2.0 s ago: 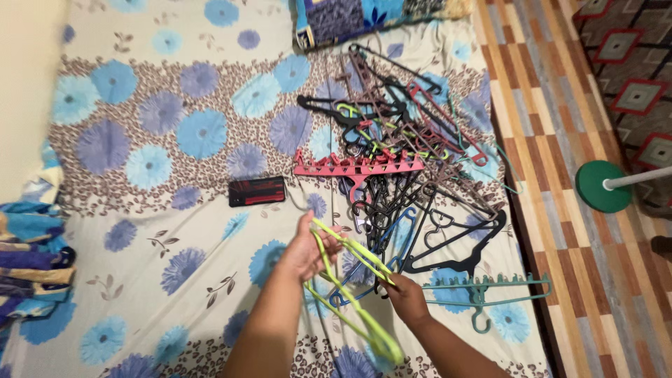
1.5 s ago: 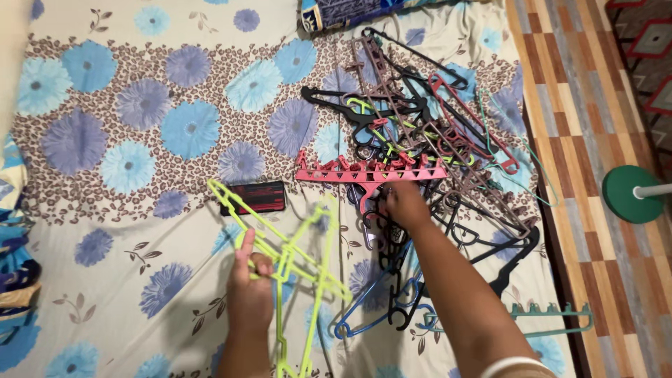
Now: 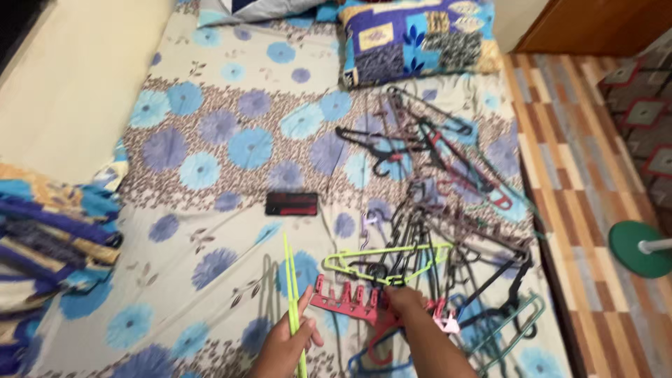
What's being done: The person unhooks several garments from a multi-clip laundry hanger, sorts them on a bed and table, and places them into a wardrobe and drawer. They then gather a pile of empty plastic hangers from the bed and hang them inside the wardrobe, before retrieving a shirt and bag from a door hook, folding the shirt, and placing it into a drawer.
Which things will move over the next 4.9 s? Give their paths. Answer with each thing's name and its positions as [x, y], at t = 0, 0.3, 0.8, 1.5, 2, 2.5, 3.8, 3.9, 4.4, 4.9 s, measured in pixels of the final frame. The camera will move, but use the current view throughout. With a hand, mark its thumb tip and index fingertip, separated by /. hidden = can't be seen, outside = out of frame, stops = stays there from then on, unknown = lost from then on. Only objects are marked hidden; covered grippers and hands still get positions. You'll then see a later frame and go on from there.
bunch of lime green hangers: [293, 302] [279, 328] [210, 377] outside outside hidden hidden hidden hidden hidden
lime green hanger: [386, 261] [381, 274] [373, 296] outside outside hidden hidden hidden hidden hidden
left hand: [313, 324]/[309, 291] [296, 349]/[296, 314] [233, 346]/[252, 329] outside outside unknown
right hand: [383, 292]/[395, 301] [373, 313]/[388, 299] [382, 298]/[377, 292] outside outside outside unknown

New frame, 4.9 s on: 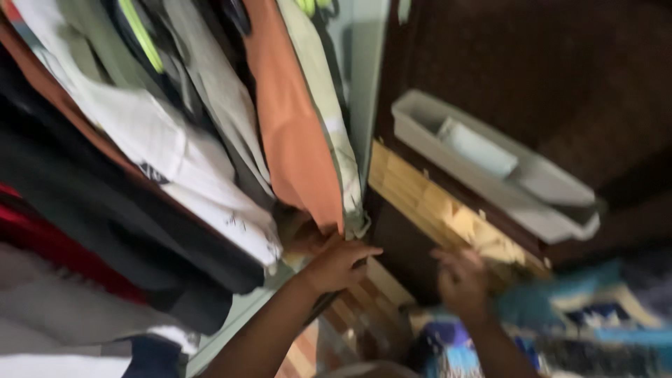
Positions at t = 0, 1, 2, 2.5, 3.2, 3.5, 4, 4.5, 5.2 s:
brown wardrobe door with gray tray: [494, 158] [334, 173] [232, 111] [240, 203] [250, 330] [250, 330] [250, 330] [234, 53] hidden
left hand: [365, 269]/[379, 250] outside outside outside outside outside [266, 264]/[188, 257] [242, 244]/[182, 238] outside
right hand: [445, 264]/[435, 256] [280, 286]/[332, 252] [182, 239]/[194, 192] outside outside outside unknown

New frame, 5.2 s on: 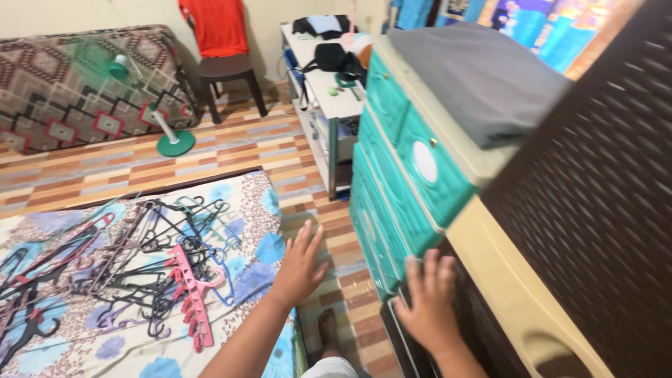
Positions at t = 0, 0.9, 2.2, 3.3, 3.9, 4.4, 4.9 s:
left hand: [325, 266]/[320, 228] [273, 139]/[261, 117] [276, 39]/[280, 34] [126, 56]/[112, 54] outside outside outside
right hand: [395, 297]/[411, 253] [312, 153]/[309, 145] [331, 79]/[332, 87] [135, 22]/[133, 25] outside outside outside

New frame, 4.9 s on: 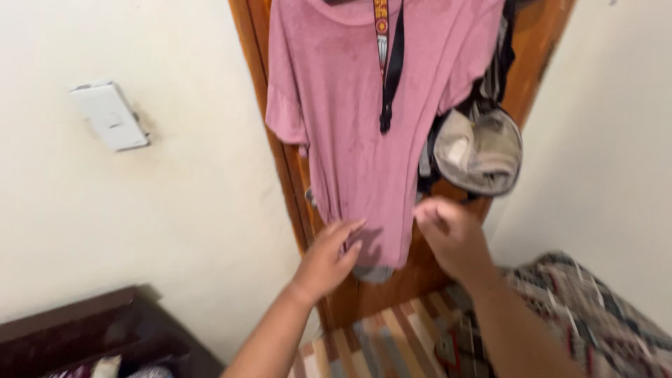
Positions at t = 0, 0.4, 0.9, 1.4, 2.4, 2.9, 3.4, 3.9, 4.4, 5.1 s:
printed lanyard: [388, 63] [382, 18] [433, 46] [493, 118] hidden hidden hidden hidden hidden hidden
black bag with beige lining: [475, 147] [475, 147] [475, 147] [478, 157] [520, 95] [521, 114] [503, 115] [511, 110] [516, 115] [524, 84]
left hand: [357, 246]/[362, 221] [410, 89]/[417, 77] [446, 141]/[473, 102] [449, 147]/[463, 132] [457, 84]/[438, 63] [476, 85]/[471, 80] [456, 98]/[458, 89] [466, 99]/[461, 97] [487, 94]/[470, 90] [533, 6]/outside
right hand: [419, 215]/[418, 217] outside outside [464, 123]/[461, 113] [585, 57]/[592, 44] [501, 91]/[492, 86] [468, 105]/[468, 94] [481, 100]/[479, 92] [510, 80]/[507, 73] outside

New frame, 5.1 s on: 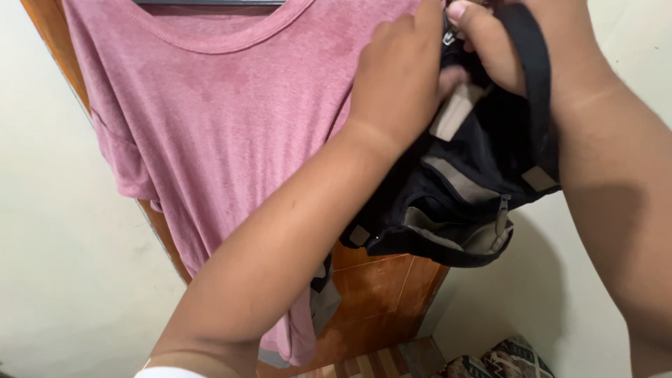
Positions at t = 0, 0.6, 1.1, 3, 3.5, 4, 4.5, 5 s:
pink shirt: [226, 142] [215, 130] [230, 134] [206, 225] outside outside outside hidden
black plastic hanger: [210, 2] [210, 2] [210, 2] [123, 44] [35, 364] [105, 368] outside hidden
black bag with beige lining: [457, 173] [433, 165] [436, 173] hidden hidden hidden hidden hidden
left hand: [460, 70]/[438, 3] [385, 78]/[388, 48] [390, 81]/[400, 56] outside outside outside outside unknown
right hand: [465, 10]/[468, 17] [484, 68]/[462, 48] [435, 74]/[448, 69] unknown

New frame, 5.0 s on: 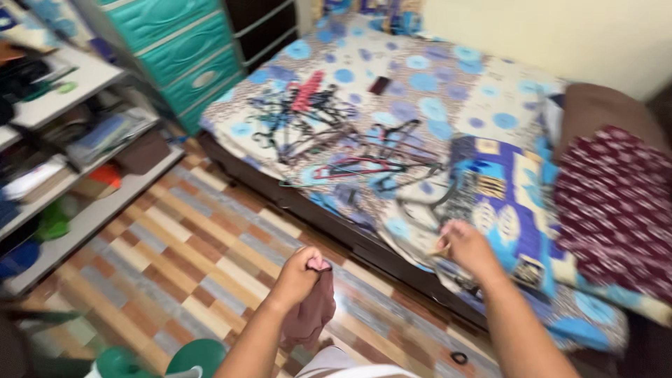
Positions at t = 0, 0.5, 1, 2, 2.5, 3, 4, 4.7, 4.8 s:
pink shirt: [312, 305] [289, 224] [232, 186] [30, 181] outside outside outside hidden hidden
black plastic hanger: [436, 205] [365, 136] hidden hidden hidden hidden hidden hidden hidden
stack of folded black and light blue clothes: hidden outside outside outside outside outside outside [59, 67] [80, 66]
left hand: [315, 270]/[317, 266] [252, 183]/[249, 178] [170, 176]/[156, 174] outside outside outside outside outside [21, 47]/[22, 19]
right hand: [444, 232]/[439, 235] [366, 116]/[375, 103] [215, 148]/[211, 158] outside outside outside outside [35, 54]/[53, 57] [57, 55]/[72, 56]

